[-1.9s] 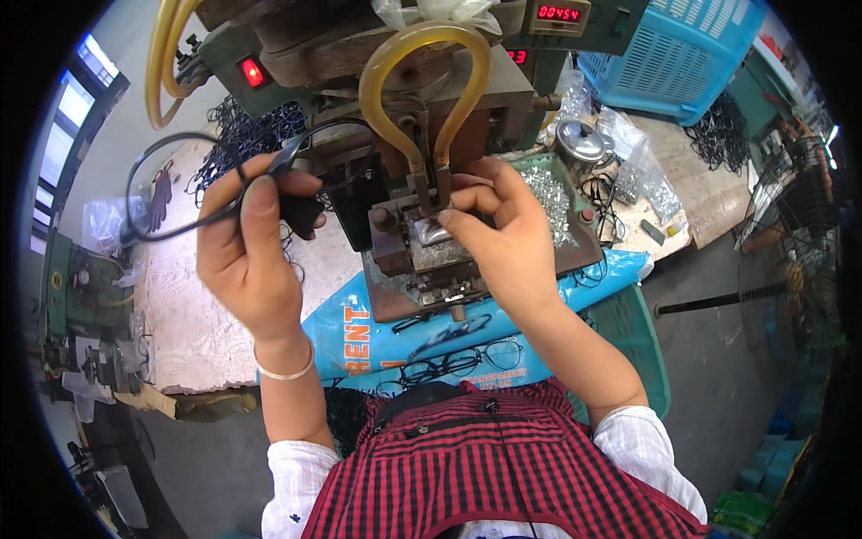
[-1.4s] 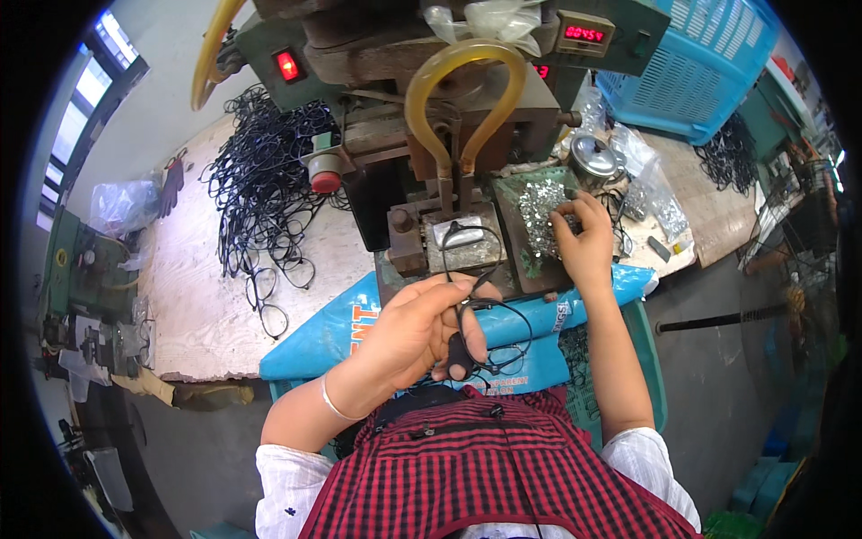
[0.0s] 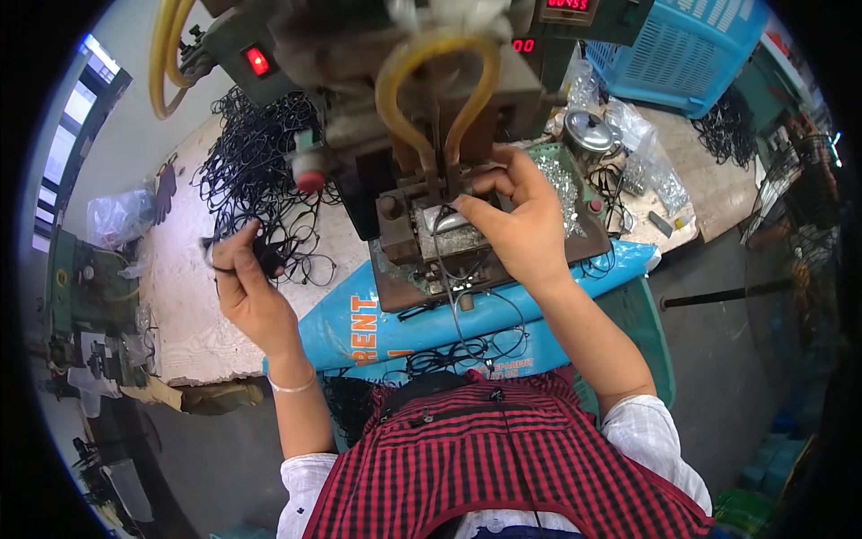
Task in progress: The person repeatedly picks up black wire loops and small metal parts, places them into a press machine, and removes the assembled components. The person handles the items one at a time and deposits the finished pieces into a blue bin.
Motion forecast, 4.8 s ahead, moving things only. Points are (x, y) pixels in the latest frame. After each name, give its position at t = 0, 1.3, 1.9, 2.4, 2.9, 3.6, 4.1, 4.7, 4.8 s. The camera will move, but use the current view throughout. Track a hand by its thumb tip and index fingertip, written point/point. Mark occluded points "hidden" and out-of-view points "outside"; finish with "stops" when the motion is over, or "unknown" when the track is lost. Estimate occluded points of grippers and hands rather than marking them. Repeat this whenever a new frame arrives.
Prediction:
black eyeglass frame: (245, 259) (466, 282) (466, 282) (466, 282) hidden hidden hidden hidden hidden
black eyeglass frame: hidden hidden (305, 275) (308, 266) (459, 283) (467, 279) stops
black eyeglass frame: hidden hidden hidden hidden hidden hidden (303, 249) (279, 164) (280, 174)
left hand: (255, 254)/(257, 232) (330, 274)/(327, 257) (302, 254)/(291, 268) (302, 243)/(299, 251) (430, 310)/(440, 302) (348, 268)/(345, 255) (305, 253)/(306, 241) (268, 204)/(260, 185) (267, 204)/(259, 186)
right hand: (460, 207)/(472, 158) (553, 187)/(556, 181) (525, 199)/(526, 187) (442, 205)/(459, 154) (546, 208)/(552, 196) (553, 197)/(555, 189) (549, 205)/(548, 196) (444, 208)/(462, 156) (441, 212)/(464, 155)

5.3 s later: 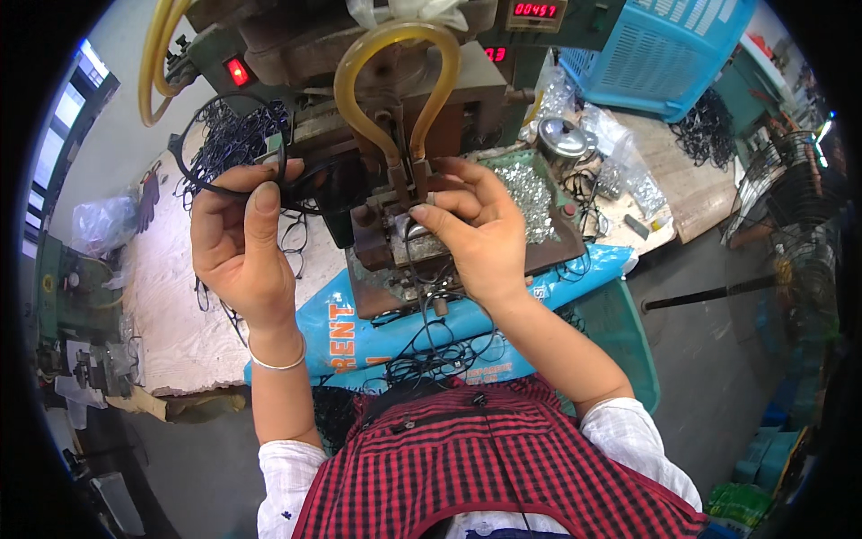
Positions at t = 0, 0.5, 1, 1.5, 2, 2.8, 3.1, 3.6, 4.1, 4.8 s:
black eyeglass frame: (276, 162) (444, 282) (439, 285) (441, 285) (441, 285) hidden hidden hidden hidden hidden
black eyeglass frame: hidden hidden hidden (275, 260) (251, 295) (441, 280) stops
black eyeglass frame: hidden hidden hidden hidden hidden hidden (244, 316) (245, 315) (245, 314) (244, 249)
left hand: (263, 192)/(254, 178) (426, 307)/(434, 301) (419, 311)/(424, 300) (269, 266)/(275, 249) (256, 265)/(253, 255) (419, 274)/(451, 287) (425, 271)/(455, 284) (275, 265)/(268, 259) (279, 259)/(275, 252) (275, 250)/(286, 224)
right hand: (420, 215)/(439, 165) (526, 216)/(533, 205) (512, 201)/(508, 186) (531, 207)/(531, 198) (443, 210)/(451, 176) (524, 213)/(529, 205) (505, 197)/(507, 187) (524, 191)/(524, 184) (480, 206)/(480, 188) (451, 234)/(462, 181)

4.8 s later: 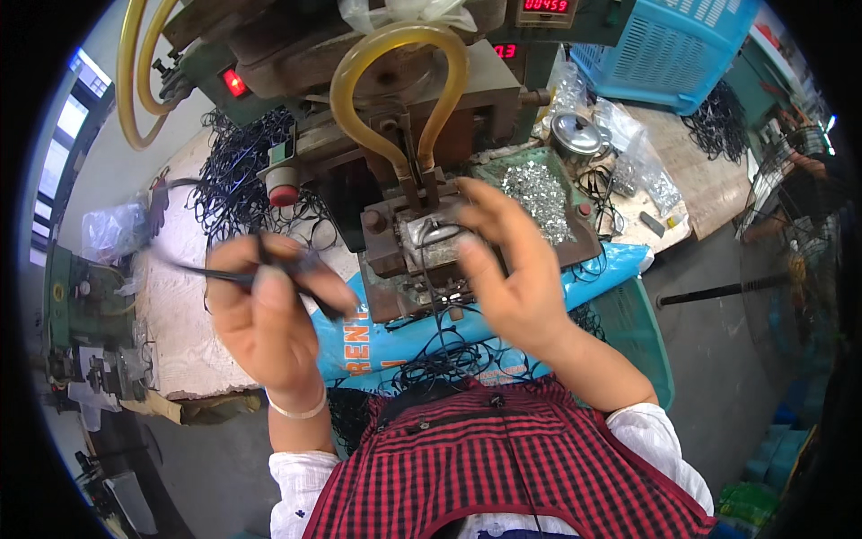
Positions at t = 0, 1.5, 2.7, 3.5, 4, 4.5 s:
black eyeglass frame: (249, 269) (453, 291) (453, 291) hidden hidden hidden
black eyeglass frame: hidden (288, 264) (268, 154) (463, 291) (493, 269) (488, 277)
left hand: (282, 267)/(292, 239) (284, 265)/(280, 256) (253, 187)/(254, 176) (435, 291)/(456, 295) (451, 282)/(473, 288) (247, 317)/(239, 330)
right hand: (465, 240)/(474, 186) (529, 216)/(529, 205) (432, 218)/(448, 165) (539, 221)/(546, 209) (551, 191)/(553, 183) (536, 194)/(538, 184)

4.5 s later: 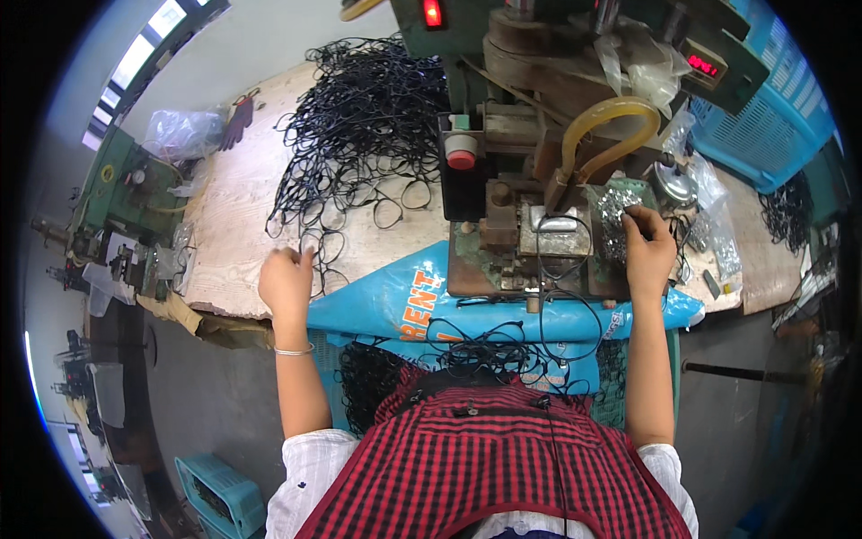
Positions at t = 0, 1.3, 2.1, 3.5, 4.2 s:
black eyeglass frame: (310, 267) (552, 284) (515, 270) hidden hidden
black eyeglass frame: hidden hidden hidden (536, 282) (562, 286)
left hand: (309, 251)/(295, 261) (532, 297)/(532, 300) (281, 193)/(266, 186) (505, 281)/(515, 284) (497, 285)/(509, 275)
right hand: (628, 220)/(631, 212) (624, 244)/(631, 232) (614, 217)/(615, 208) (622, 243)/(632, 225) (639, 223)/(642, 215)

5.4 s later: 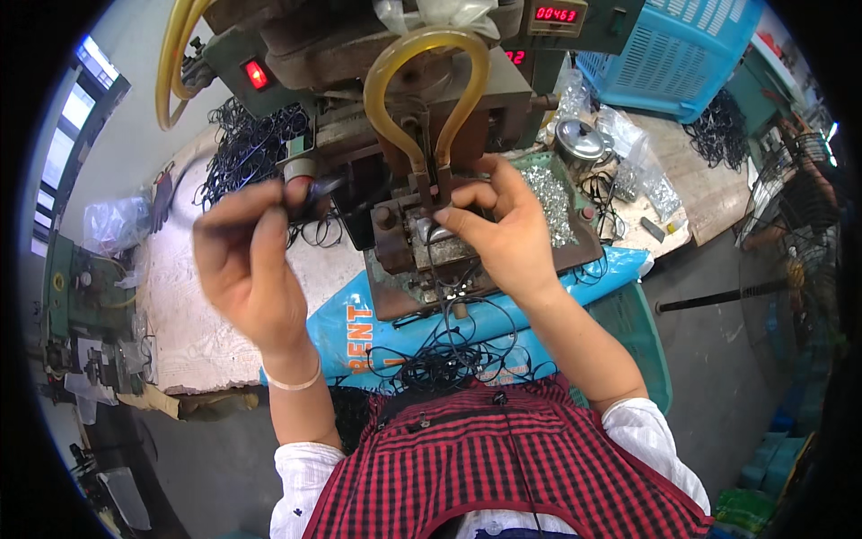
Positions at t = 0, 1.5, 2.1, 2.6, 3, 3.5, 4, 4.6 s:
black eyeglass frame: (269, 189) (462, 288) (462, 288) hidden hidden hidden hidden hidden
black eyeglass frame: hidden hidden hidden (282, 284) (313, 295) (462, 287) stops
left hand: (260, 225)/(247, 207) (280, 227)/(278, 212) (263, 255)/(262, 248) (277, 287)/(283, 267) (299, 275)/(332, 266) (447, 270)/(481, 286) (316, 286)/(313, 280) (309, 262)/(306, 259)
right hand: (446, 214)/(459, 165) (536, 197)/(538, 188) (459, 211)/(465, 167) (493, 248)/(493, 195) (552, 228)/(560, 218) (540, 207)/(543, 201) (544, 187)/(547, 181) (510, 219)/(509, 201)

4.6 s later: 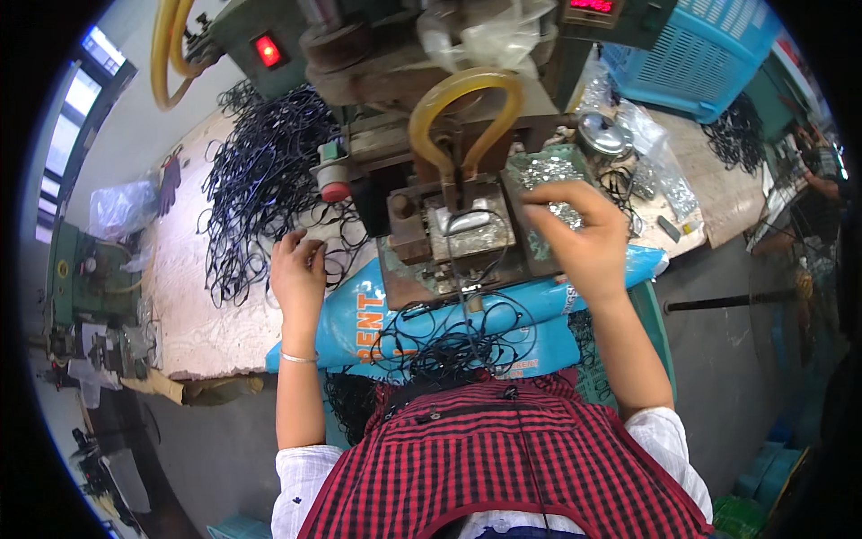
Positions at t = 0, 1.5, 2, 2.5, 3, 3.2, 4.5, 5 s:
black eyeglass frame: (307, 267) (482, 284) (479, 284) (479, 284) (479, 284) hidden hidden hidden
black eyeglass frame: hidden hidden (346, 257) (306, 263) (305, 240) (455, 264) (477, 281) (477, 281)
black eyeglass frame: hidden hidden hidden hidden hidden hidden (311, 274) (264, 163)
left hand: (320, 246)/(317, 244) (482, 304)/(496, 301) (365, 257)/(358, 243) (312, 248)/(310, 241) (326, 251)/(307, 238) (435, 289)/(441, 288) (299, 227)/(299, 226) (282, 185)/(269, 158)
right hand: (533, 212)/(532, 194) (567, 197)/(568, 189) (551, 195)/(554, 185) (476, 201)/(482, 164) (480, 227)/(485, 178) (557, 207)/(564, 194) (513, 206)/(517, 177) (462, 204)/(477, 155)

